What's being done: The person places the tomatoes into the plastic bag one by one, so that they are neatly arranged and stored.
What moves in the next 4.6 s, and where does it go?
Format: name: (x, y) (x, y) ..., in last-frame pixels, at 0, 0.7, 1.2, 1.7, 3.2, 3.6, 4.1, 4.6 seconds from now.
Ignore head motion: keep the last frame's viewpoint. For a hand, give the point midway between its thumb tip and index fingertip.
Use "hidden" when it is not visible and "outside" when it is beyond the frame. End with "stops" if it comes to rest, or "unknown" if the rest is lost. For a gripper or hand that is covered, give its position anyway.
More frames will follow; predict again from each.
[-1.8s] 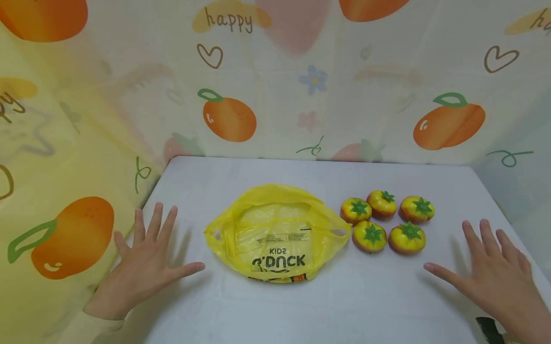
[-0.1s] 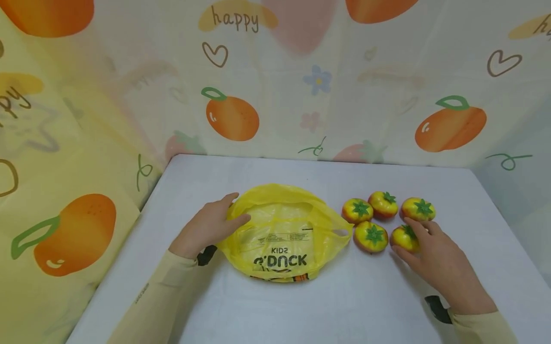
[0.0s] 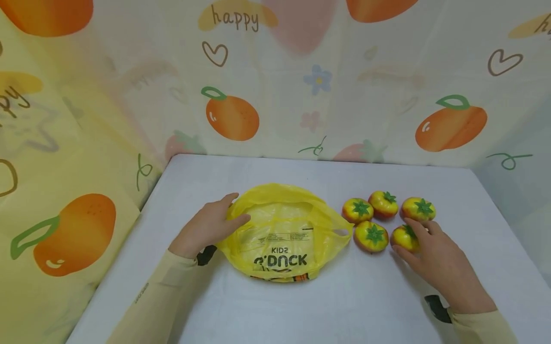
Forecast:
yellow-red tomato: (406, 239) (403, 225) (332, 207) (273, 209) (256, 217) stops
right hand: (393, 235) (388, 223) (319, 206) (260, 209) (243, 216) (244, 218) (246, 215) (290, 211)

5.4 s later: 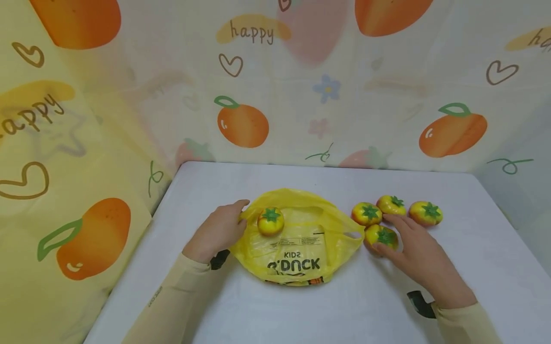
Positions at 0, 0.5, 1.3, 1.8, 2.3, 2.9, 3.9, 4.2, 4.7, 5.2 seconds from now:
yellow-red tomato: (381, 239) (380, 238) (384, 234) (369, 212) (329, 204) (297, 211) stops
right hand: (370, 231) (367, 236) (371, 233) (358, 212) (319, 203) (287, 209) stops

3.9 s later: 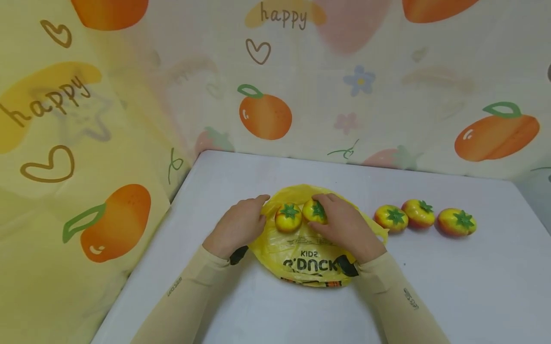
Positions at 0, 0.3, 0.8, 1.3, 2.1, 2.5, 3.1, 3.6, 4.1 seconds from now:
right hand: (306, 210) (307, 211) (307, 211) (308, 210) (375, 203) (433, 203) (444, 211) (440, 216) (439, 218)

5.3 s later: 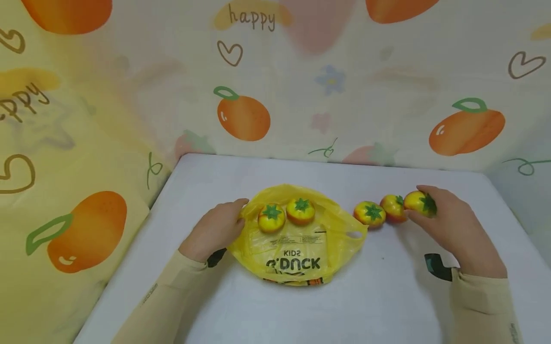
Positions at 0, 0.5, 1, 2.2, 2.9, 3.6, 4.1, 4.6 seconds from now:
yellow-red tomato: (420, 204) (363, 202) (303, 223) (269, 246) stops
right hand: (404, 202) (348, 201) (289, 223) (255, 245) (253, 248) (251, 250) (250, 248) (302, 221)

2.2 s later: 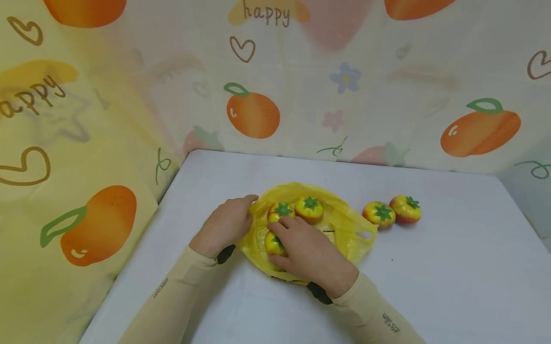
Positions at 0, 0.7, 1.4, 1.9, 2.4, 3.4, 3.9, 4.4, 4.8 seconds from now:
right hand: (264, 243) (261, 246) (259, 247) (258, 246) (312, 220) (397, 202) stops

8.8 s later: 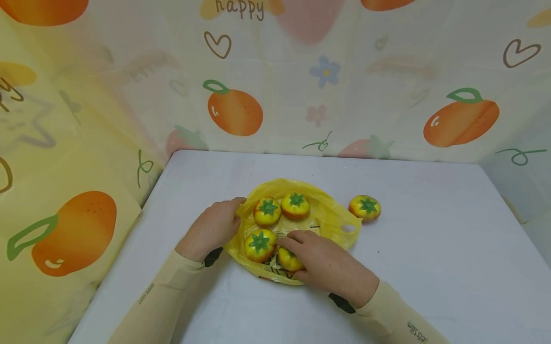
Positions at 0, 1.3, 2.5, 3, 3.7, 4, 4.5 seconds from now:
right hand: (280, 259) (341, 200) (350, 201) stops

